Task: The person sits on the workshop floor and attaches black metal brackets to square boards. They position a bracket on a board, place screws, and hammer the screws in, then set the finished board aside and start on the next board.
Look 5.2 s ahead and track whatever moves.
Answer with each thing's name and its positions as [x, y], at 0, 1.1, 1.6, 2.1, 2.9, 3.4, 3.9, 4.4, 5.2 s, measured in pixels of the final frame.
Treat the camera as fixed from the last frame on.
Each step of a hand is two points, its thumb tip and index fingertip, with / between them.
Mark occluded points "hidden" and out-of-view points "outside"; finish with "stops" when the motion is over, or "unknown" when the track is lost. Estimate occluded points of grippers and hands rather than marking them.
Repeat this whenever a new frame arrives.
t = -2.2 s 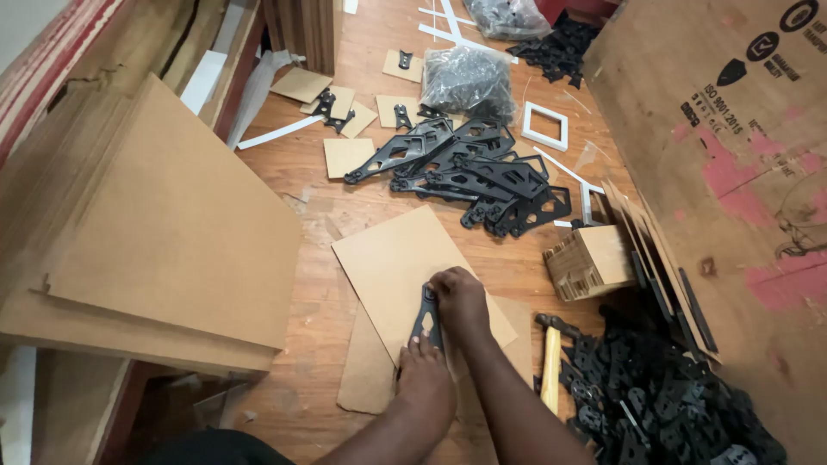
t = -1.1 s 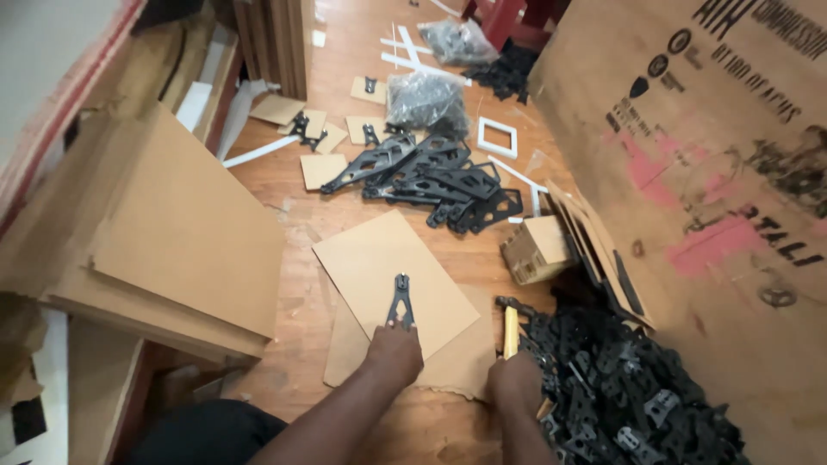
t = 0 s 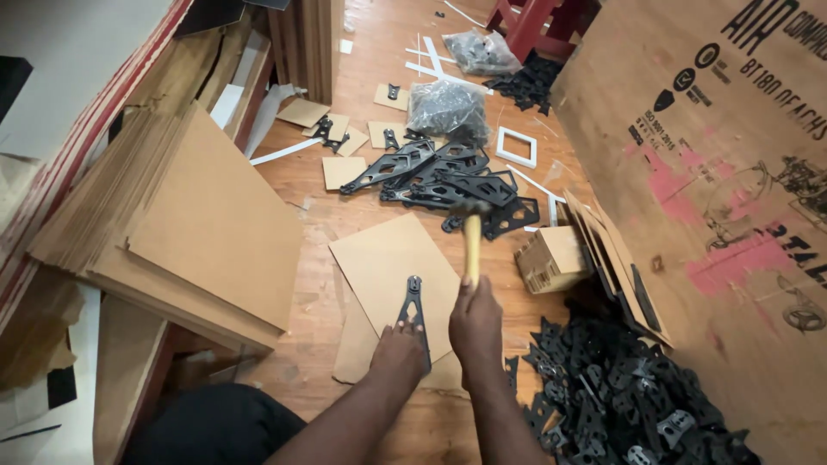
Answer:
black triangular bracket: [412, 314] [388, 294] [387, 302] [387, 308] [381, 310] [393, 315] [396, 319] [395, 319] [413, 322]
wooden-handled hammer: [472, 245] [451, 338] stops
left hand: [415, 347]/[415, 323] [387, 327]/[384, 314] unknown
right hand: [459, 286]/[461, 296] outside outside outside outside outside outside outside [439, 416]/[440, 412]

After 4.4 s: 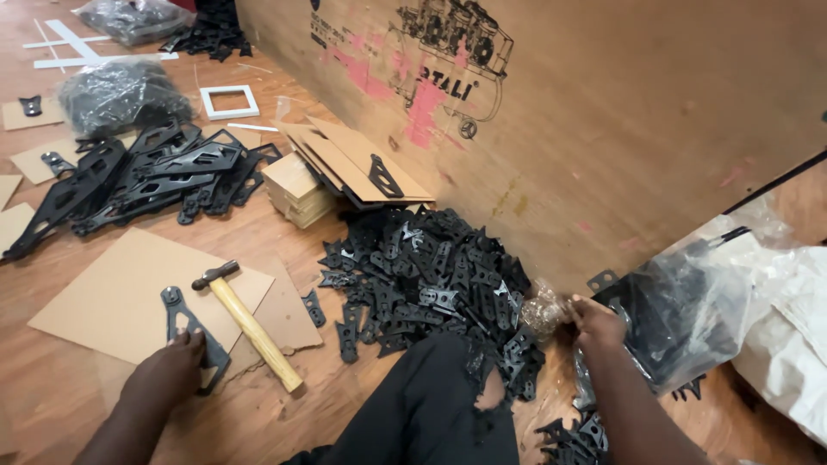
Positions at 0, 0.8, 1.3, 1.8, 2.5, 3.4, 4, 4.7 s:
black triangular bracket: [189, 331] [186, 326] [188, 321] [175, 312] [180, 313] [178, 309] [190, 318] [188, 318]
wooden-handled hammer: [248, 325] [248, 325] [248, 325] [248, 325] [248, 325] [248, 325] [182, 254] [179, 294]
handful of small screws: hidden [254, 379] [234, 388] stops
small clear bag of screws: [543, 311] [518, 324] [518, 324] hidden hidden hidden hidden hidden
left hand: [190, 366]/[197, 333] [201, 349]/[203, 343] [207, 345]/[211, 347] [207, 343]/[208, 345] [214, 343]/[214, 342] [211, 338]/[213, 342] [206, 345]/[206, 329] [209, 346]/[209, 337]
right hand: [578, 298]/[577, 296] [253, 388]/[254, 384] [235, 337]/[245, 340] [219, 312]/[217, 309] [156, 289]/[163, 284] [180, 287]/[175, 272] [208, 296]/[223, 296] [217, 309]/[235, 313]

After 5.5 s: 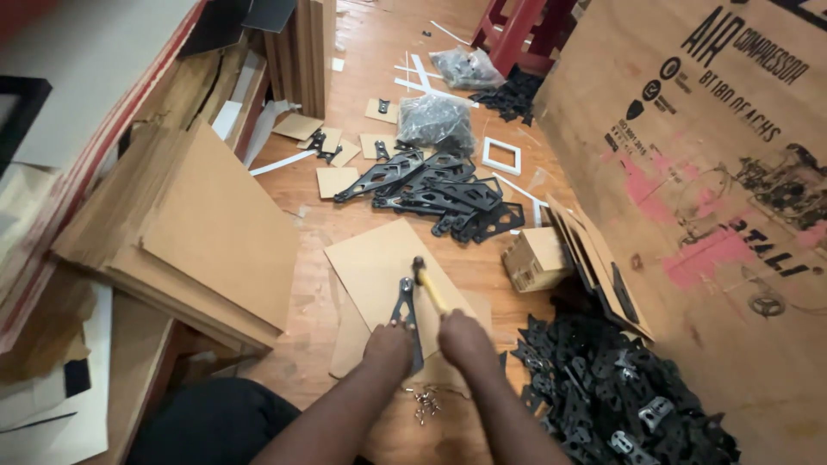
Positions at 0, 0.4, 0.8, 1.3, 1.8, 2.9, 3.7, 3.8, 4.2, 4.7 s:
square brown board: [395, 284] [395, 284] [389, 291] [401, 298] [381, 281] [451, 219] [390, 286] stops
black triangular bracket: [406, 316] [397, 334] [397, 334] [391, 339] [391, 317] [470, 262] hidden hidden hidden hidden
wooden-handled hammer: [430, 289] [506, 320] [507, 352] [507, 352] [507, 352] hidden [506, 319] [496, 290] [395, 291] [397, 281]
left hand: [406, 346]/[407, 331] [372, 350]/[371, 327] [351, 372]/[350, 363] [352, 372]/[349, 365] [359, 376]/[358, 347] [365, 362]/[364, 355] [372, 351]/[382, 321] [378, 356]/[383, 321] [370, 358]/[382, 319] [370, 353]/[380, 321]
right hand: [443, 317]/[452, 329] [494, 345]/[501, 341] [443, 324]/[463, 316] [446, 327]/[473, 331] [395, 335]/[416, 337] [494, 281]/[502, 265] [496, 358]/[517, 355] [492, 328]/[499, 340] [412, 314]/[423, 319] [414, 310]/[427, 315]

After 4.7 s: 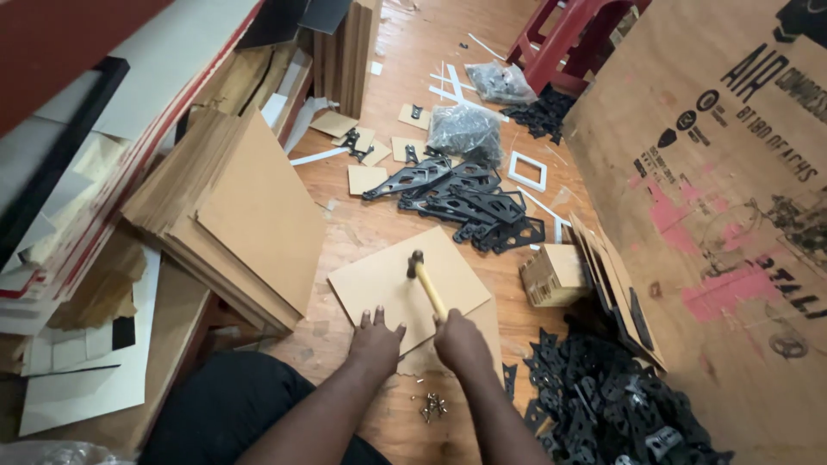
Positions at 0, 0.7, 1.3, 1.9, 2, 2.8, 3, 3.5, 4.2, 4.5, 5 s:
square brown board: [410, 291] [410, 293] [411, 292] [404, 314] [406, 309] [487, 261] [490, 284] [496, 219] [488, 306] [480, 311] [479, 318]
black triangular bracket: hidden hidden hidden hidden hidden [477, 316] [497, 338] [559, 316] [567, 361] [562, 364] [556, 376]
wooden-handled hammer: [428, 287] [452, 275] [441, 313] [599, 435] outside stops
black picture frame: [65, 149] [65, 149] [65, 149] [65, 149] [65, 149] [64, 224] [64, 242] [64, 286] [479, 332] [481, 328] [478, 321]
left hand: [390, 354]/[402, 324] [398, 357]/[403, 325] [390, 352]/[404, 327] [377, 381]/[394, 345] [388, 360]/[393, 332] [77, 286]/[98, 288] outside/[35, 270] outside/[16, 360] [344, 356]/[366, 352] [337, 355]/[360, 345] [335, 360]/[362, 348]
right hand: [439, 317]/[451, 324] [448, 314]/[458, 321] [439, 344]/[451, 348] [508, 370]/[527, 355] [478, 372]/[475, 378] [490, 350]/[495, 342] [509, 374]/[509, 346] [596, 339]/[583, 312] [620, 364]/[615, 342] [617, 367]/[612, 341] [610, 373]/[618, 345]

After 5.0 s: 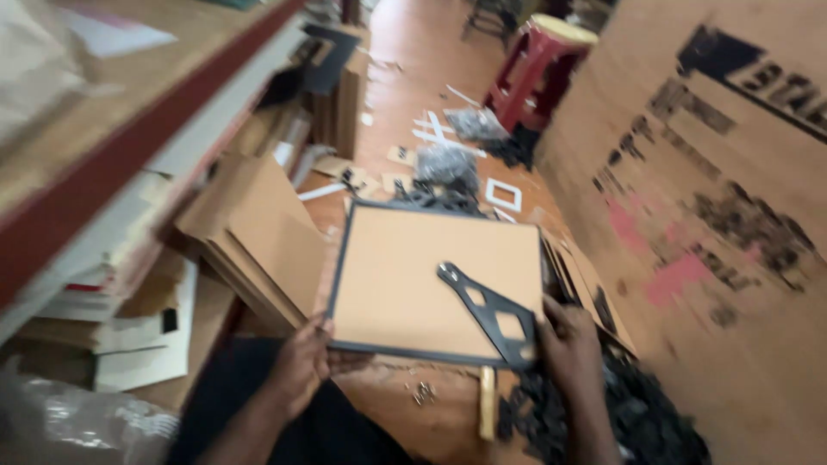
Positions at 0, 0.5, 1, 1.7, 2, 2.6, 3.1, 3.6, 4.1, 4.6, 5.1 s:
square brown board: [437, 284] [433, 284] [425, 286] [422, 290] [425, 289] [425, 283] [422, 286] [417, 281] [423, 280] [425, 288] [420, 291]
black triangular bracket: [494, 318] [488, 321] [478, 320] [467, 325] [474, 328] [474, 322] [468, 326] [466, 323] [473, 325] [475, 334] [471, 331]
left hand: [327, 322]/[349, 316] [318, 310]/[341, 315] [321, 310]/[331, 310] [318, 311]/[329, 307] [320, 313]/[330, 308] [319, 308]/[329, 306] [318, 308]/[327, 305] [316, 308]/[324, 303] [319, 307]/[327, 301] [328, 309]/[336, 306] [321, 308]/[332, 299]
right hand: [542, 317]/[549, 297] [543, 315]/[530, 317] [540, 316]/[516, 317] [519, 337]/[508, 322] [522, 334]/[506, 318] [533, 326]/[509, 313] [518, 341]/[502, 319] [513, 339]/[501, 320] [528, 322]/[510, 327] [514, 334]/[513, 336] [526, 324]/[515, 337]

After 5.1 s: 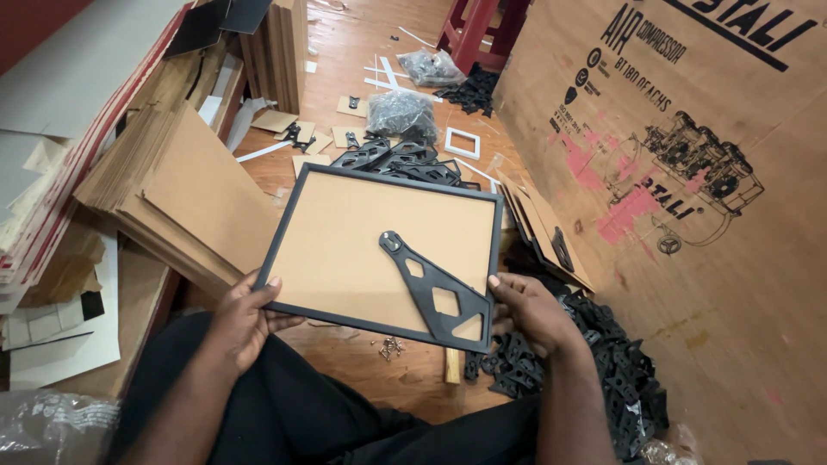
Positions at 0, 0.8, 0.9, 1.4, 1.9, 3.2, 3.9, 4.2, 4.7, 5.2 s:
square brown board: [381, 254] [379, 253] [379, 249] [389, 239] [388, 235] [517, 219] [533, 225] [523, 222] stops
black triangular bracket: [435, 292] [407, 291] [407, 291] [436, 280] [435, 269] hidden hidden hidden hidden hidden
black picture frame: [381, 254] [379, 253] [379, 249] [389, 239] [380, 240] [98, 183] [50, 159] [28, 149] outside hidden
square brown board: [207, 191] [207, 191] [207, 191] [207, 191] [207, 191] [207, 191] [207, 191] [216, 200] [351, 198] [361, 243]
left hand: [275, 280]/[289, 270] [275, 252]/[281, 247] [275, 253]/[280, 247] [293, 264]/[297, 256] [288, 263]/[293, 258] outside [166, 189]/[116, 155] [143, 161]/[135, 155] [278, 194]/[278, 197] [297, 242]/[288, 243]
right hand: [491, 280]/[480, 294] [456, 293]/[458, 303] [458, 294]/[461, 303] [485, 266]/[469, 263] [496, 270]/[478, 251] [542, 202]/[530, 199] [543, 251]/[536, 252] [538, 251]/[529, 253] [508, 258]/[503, 264] [468, 282]/[467, 288]

